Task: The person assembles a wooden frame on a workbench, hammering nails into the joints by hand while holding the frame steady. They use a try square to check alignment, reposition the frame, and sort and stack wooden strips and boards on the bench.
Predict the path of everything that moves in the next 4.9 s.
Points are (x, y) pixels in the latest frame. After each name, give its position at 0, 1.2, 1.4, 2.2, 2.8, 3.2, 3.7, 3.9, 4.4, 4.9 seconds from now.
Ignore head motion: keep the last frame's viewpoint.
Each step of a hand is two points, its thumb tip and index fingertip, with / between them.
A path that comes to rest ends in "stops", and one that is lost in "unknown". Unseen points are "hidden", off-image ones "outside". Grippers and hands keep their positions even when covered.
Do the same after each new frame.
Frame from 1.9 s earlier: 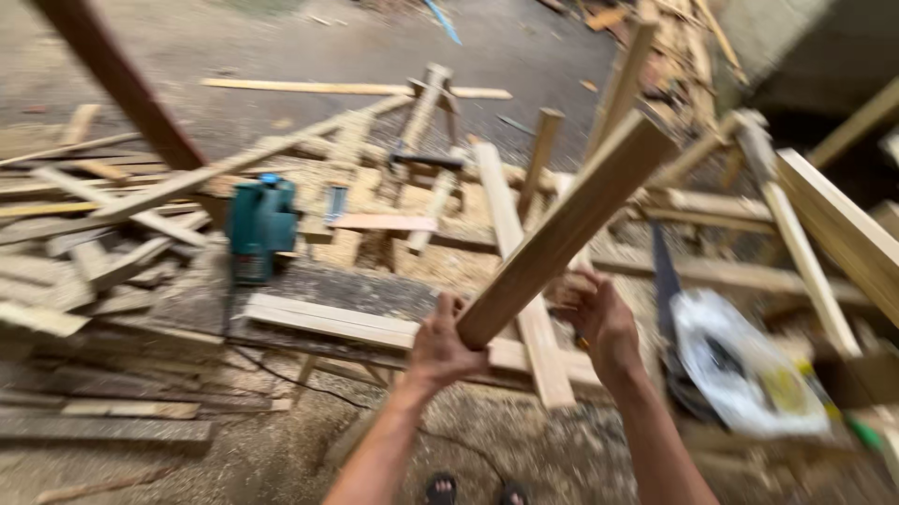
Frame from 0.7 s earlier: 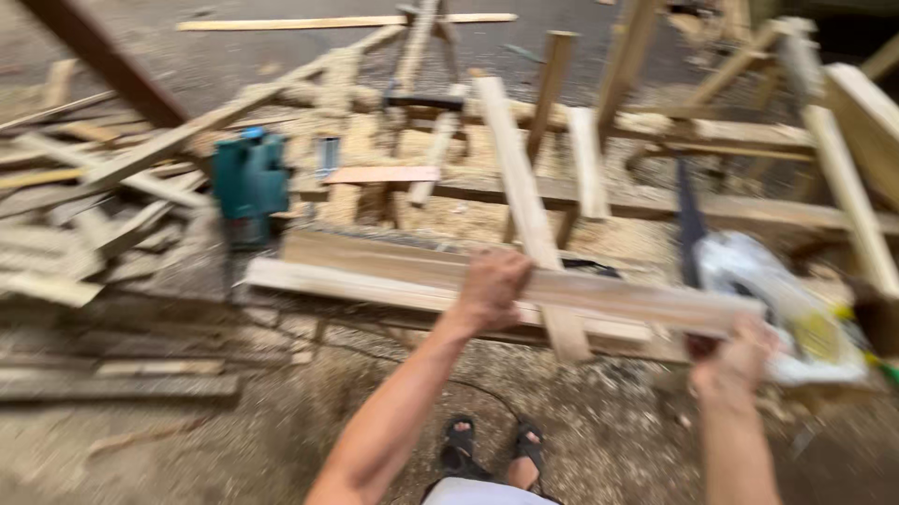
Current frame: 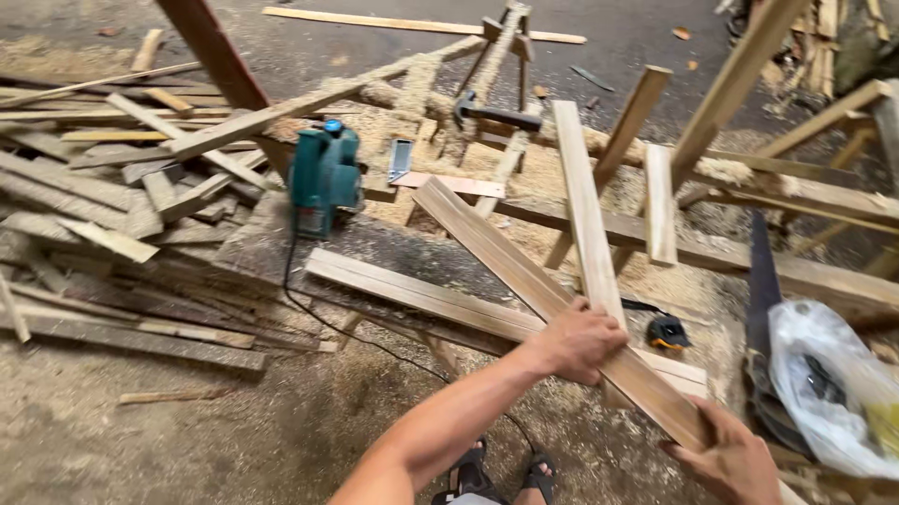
brownish wooden board: (562, 311) (535, 289) (516, 289) (482, 288) (502, 256) (483, 267) stops
pale planed wooden board: (589, 238) (589, 238) (589, 238) (606, 247) (765, 276) (756, 311) (757, 293) (725, 280) (725, 229) (723, 228)
left hand: (597, 376)/(616, 345) (541, 307)/(566, 272) (533, 299)/(547, 260) (497, 289)/(480, 269) (544, 263)/(522, 227) (725, 346)/(714, 307) (706, 334)/(697, 302) (686, 322)/(684, 304) (638, 323)/(633, 302) (647, 360)/(646, 318)
right hand: (660, 446)/(687, 400) (721, 368)/(791, 337) (670, 357)/(708, 335) (607, 380)/(638, 380) (697, 429)/(709, 427) (783, 393)/(722, 372) (747, 364)/(713, 361) (694, 359)/(718, 362) (693, 329)/(728, 331) (685, 337)/(721, 336)

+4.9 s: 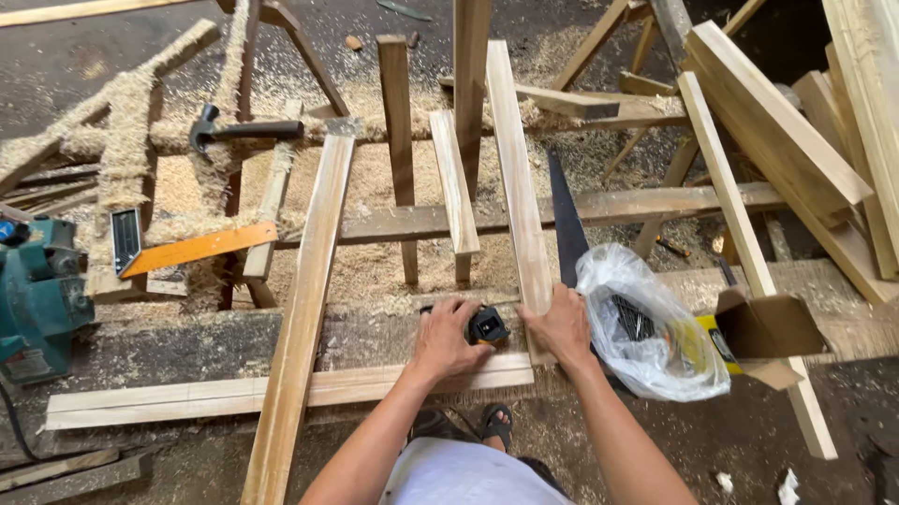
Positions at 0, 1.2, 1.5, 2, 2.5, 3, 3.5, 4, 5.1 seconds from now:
brownish wooden board: (305, 302) (305, 302) (305, 302) (305, 302) (305, 302) (305, 302) (305, 302) (305, 302) (314, 326)
pale planed wooden board: (520, 189) (529, 227) (530, 225) (523, 241) (554, 216) (559, 239) (584, 279) (534, 259) (529, 241)
left hand: (488, 349)/(479, 304) (513, 296)/(504, 278) (526, 286)/(515, 267) (552, 252)/(508, 233) (451, 220)/(486, 198) (558, 255)/(518, 198) (586, 266)/(574, 238) (521, 257)/(512, 248) (348, 344)/(298, 316)
right hand: (519, 308)/(553, 291) (556, 344)/(537, 328) (572, 325)/(530, 335) (520, 366)/(520, 354) (600, 283)/(638, 228) (557, 359)/(574, 335) (580, 341)/(594, 303) (542, 352)/(563, 307) (475, 326)/(479, 291)

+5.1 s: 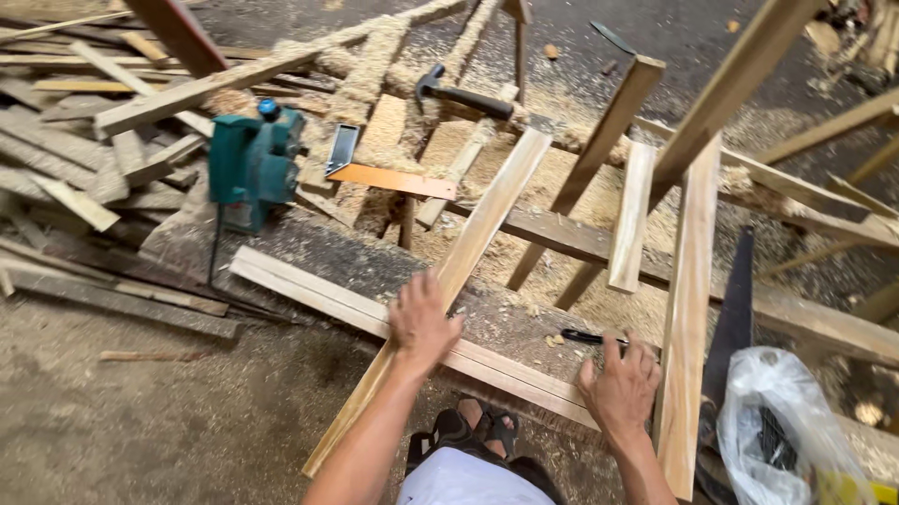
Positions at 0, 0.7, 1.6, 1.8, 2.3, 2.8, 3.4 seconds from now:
brownish wooden board: (441, 288) (524, 232) (527, 173) stops
thin pale wooden strip: (393, 316) (393, 316) (393, 316) (416, 327) (423, 338) (437, 327) (420, 329)
thin pale wooden strip: (389, 330) (389, 330) (389, 330) (411, 347) (416, 349) (424, 347) (420, 343)
left hand: (463, 318)/(434, 273) (549, 222)/(500, 201) (470, 324)/(472, 298) (459, 355)/(462, 321) (445, 354)/(445, 337) (445, 327)/(453, 321) (445, 344)/(456, 319)
right hand: (588, 361)/(607, 331) (474, 377)/(525, 319) (481, 334)/(525, 308) (502, 382)/(528, 359) (502, 388)/(524, 366) (521, 373)/(526, 362) (520, 386)/(529, 367)

